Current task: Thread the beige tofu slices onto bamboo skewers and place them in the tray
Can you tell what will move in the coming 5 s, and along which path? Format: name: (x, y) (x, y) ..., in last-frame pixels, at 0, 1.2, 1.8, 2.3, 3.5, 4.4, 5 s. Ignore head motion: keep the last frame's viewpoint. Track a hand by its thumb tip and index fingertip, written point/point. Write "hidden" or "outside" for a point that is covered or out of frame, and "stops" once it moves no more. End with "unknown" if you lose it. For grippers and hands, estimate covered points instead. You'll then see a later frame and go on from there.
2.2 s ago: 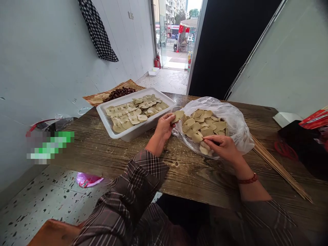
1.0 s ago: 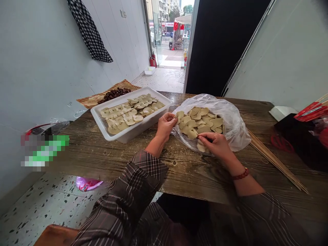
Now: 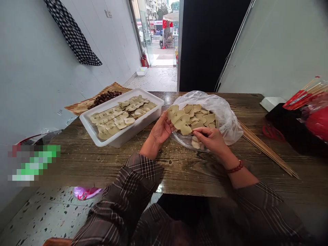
bamboo skewer with tofu slices: (181, 121) (177, 125) (181, 127) (179, 114) (120, 89) (131, 110) (131, 106)
beige tofu slice: (173, 112) (165, 117) (167, 118) (168, 97) (118, 72) hidden hidden
left hand: (167, 110)/(174, 113) (173, 118)/(177, 116) (172, 120)/(179, 120) (158, 136)/(163, 134) (114, 123)/(116, 129) (117, 119)/(115, 123) (121, 118)/(125, 114)
right hand: (194, 133)/(190, 134) (191, 137)/(189, 137) (192, 142)/(191, 141) (180, 134)/(184, 130) (166, 148)/(166, 143) (187, 155)/(183, 152) (187, 154)/(181, 151)

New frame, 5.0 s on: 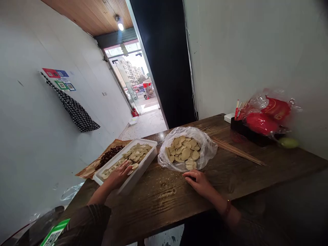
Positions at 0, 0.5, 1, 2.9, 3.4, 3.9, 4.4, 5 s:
bundle of bamboo skewers: (237, 151) (237, 151) (238, 151) (234, 128) (213, 131) (203, 150) (183, 148) (175, 154)
left hand: (130, 167)/(132, 164) (159, 165)/(160, 159) (175, 169)/(177, 164) (212, 156)/(209, 151) (207, 151)/(209, 157) (216, 156)/(209, 146) (181, 138)/(184, 144) (173, 144)/(175, 150)
right hand: (186, 179)/(182, 178) (220, 147)/(217, 144) (230, 148)/(231, 149) (240, 116)/(220, 131) (209, 129)/(206, 136) unknown

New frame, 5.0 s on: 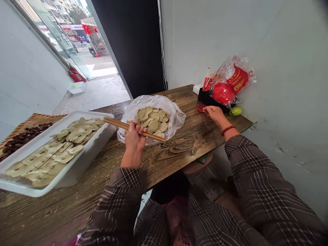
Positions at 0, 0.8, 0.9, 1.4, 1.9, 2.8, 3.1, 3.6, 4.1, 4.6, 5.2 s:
bundle of bamboo skewers: (135, 130) (147, 125) (165, 116) (192, 112) (183, 130) stops
single bamboo skewer: hidden hidden hidden hidden hidden (203, 108) (194, 118) (190, 128) (190, 113) (183, 116) (204, 108)
left hand: (132, 119)/(136, 125) (146, 122)/(151, 124) (147, 123)/(152, 123) (148, 124)/(153, 126) (146, 124)/(151, 126) (144, 123)/(149, 125) stops
right hand: (205, 108)/(202, 111) (167, 134)/(164, 135) (180, 128)/(177, 131) (200, 119)/(199, 115) (198, 128)/(197, 126) (206, 120)/(202, 119) (198, 123)/(195, 122) (194, 124)/(191, 126) (190, 121)/(189, 122) (187, 124)/(186, 121) (205, 114)/(203, 115)

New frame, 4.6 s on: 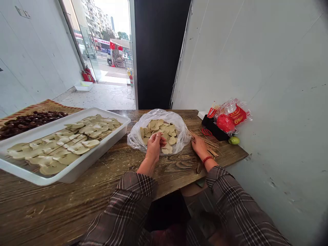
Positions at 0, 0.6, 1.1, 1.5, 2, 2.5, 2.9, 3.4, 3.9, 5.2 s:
single bamboo skewer: (190, 134) (211, 131) (176, 147) (174, 157) (180, 151) (178, 131) (180, 132) (178, 134) (176, 135) (170, 139)
left hand: (161, 132)/(162, 135) (161, 132)/(162, 135) (169, 135)/(170, 135) (166, 133)/(164, 135) (168, 135)/(166, 138) (157, 134)/(157, 135) (164, 145)/(165, 146) (161, 141)/(160, 141) (161, 141)/(160, 141) (157, 139)/(155, 139)
right hand: (193, 142)/(192, 139) (212, 136)/(209, 137) (177, 148)/(174, 152) (172, 156)/(171, 162) (168, 143)/(168, 149) (175, 125)/(172, 127) (175, 126)/(173, 128) (174, 127)/(171, 129) (171, 129)/(167, 132) (170, 138)/(166, 140)

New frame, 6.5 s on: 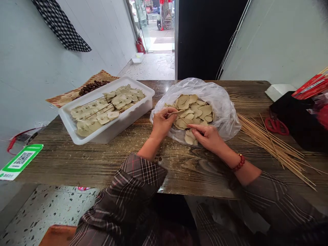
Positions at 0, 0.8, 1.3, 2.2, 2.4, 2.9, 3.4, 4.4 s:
single bamboo skewer: (191, 127) (188, 126) (188, 126) (197, 128) (203, 124) (201, 125) (198, 125) (192, 131)
beige tofu slice: (177, 113) (175, 115) (179, 116) (191, 122) (193, 119) (191, 119) (189, 121) (184, 128)
beige tofu slice: hidden hidden hidden hidden hidden (182, 119) (175, 114) (174, 110)
left hand: (178, 115)/(178, 114) (176, 113)/(172, 113) (179, 115)/(176, 115) (189, 123)/(187, 121) (180, 118)/(182, 117) (181, 125)/(185, 120) (176, 115)/(173, 114) (176, 114)/(174, 113)
right hand: (193, 131)/(187, 127) (192, 131)/(186, 127) (192, 131)/(186, 127) (195, 127)/(194, 131) (200, 122)/(199, 127) (198, 122)/(198, 127) (196, 125)/(196, 130) (192, 131)/(190, 135)

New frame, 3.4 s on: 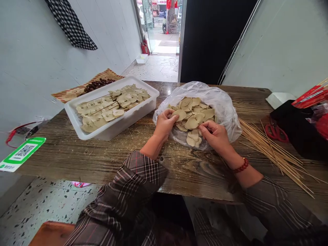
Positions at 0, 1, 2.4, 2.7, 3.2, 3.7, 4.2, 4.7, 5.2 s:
single bamboo skewer: (201, 127) (194, 133) (194, 131) (194, 131) (195, 130) (198, 129) (199, 130) (194, 129) (194, 128)
beige tofu slice: (192, 123) (187, 130) (188, 128) (188, 128) (187, 127) (191, 126) (189, 126) (184, 125) (183, 124)
beige tofu slice: (179, 115) (178, 111) (183, 117) (183, 117) (184, 115) (189, 117) (187, 116) (183, 113) (182, 111)
left hand: (180, 116)/(177, 115) (180, 115)/(178, 114) (182, 116)/(178, 116) (182, 116)/(179, 115) (183, 116)/(179, 116) (188, 117)/(186, 118) (187, 118)/(184, 118) (185, 114)/(186, 112) (184, 112)/(185, 111)
right hand: (199, 127)/(199, 132) (194, 133)/(192, 136) (194, 133)/(191, 134) (194, 132)/(192, 134) (195, 132)/(193, 135) (196, 129)/(195, 133) (196, 128)/(195, 133) (193, 130)/(192, 135) (194, 130)/(193, 134)

